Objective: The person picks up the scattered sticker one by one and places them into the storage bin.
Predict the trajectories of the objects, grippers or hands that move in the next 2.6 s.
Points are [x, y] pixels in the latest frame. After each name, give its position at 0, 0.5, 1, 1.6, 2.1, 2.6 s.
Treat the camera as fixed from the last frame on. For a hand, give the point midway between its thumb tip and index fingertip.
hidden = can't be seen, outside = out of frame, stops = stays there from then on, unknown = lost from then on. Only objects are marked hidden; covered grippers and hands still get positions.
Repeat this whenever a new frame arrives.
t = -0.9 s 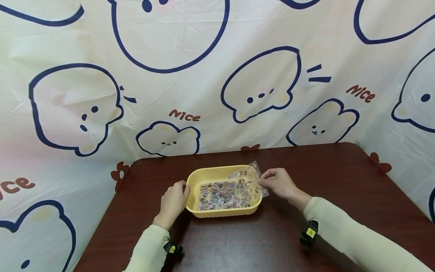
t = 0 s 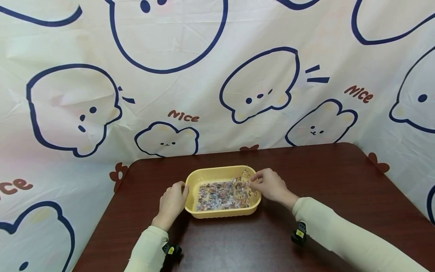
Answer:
right hand: [245, 183] [247, 180] [247, 182] [242, 198] [240, 198] [240, 192]

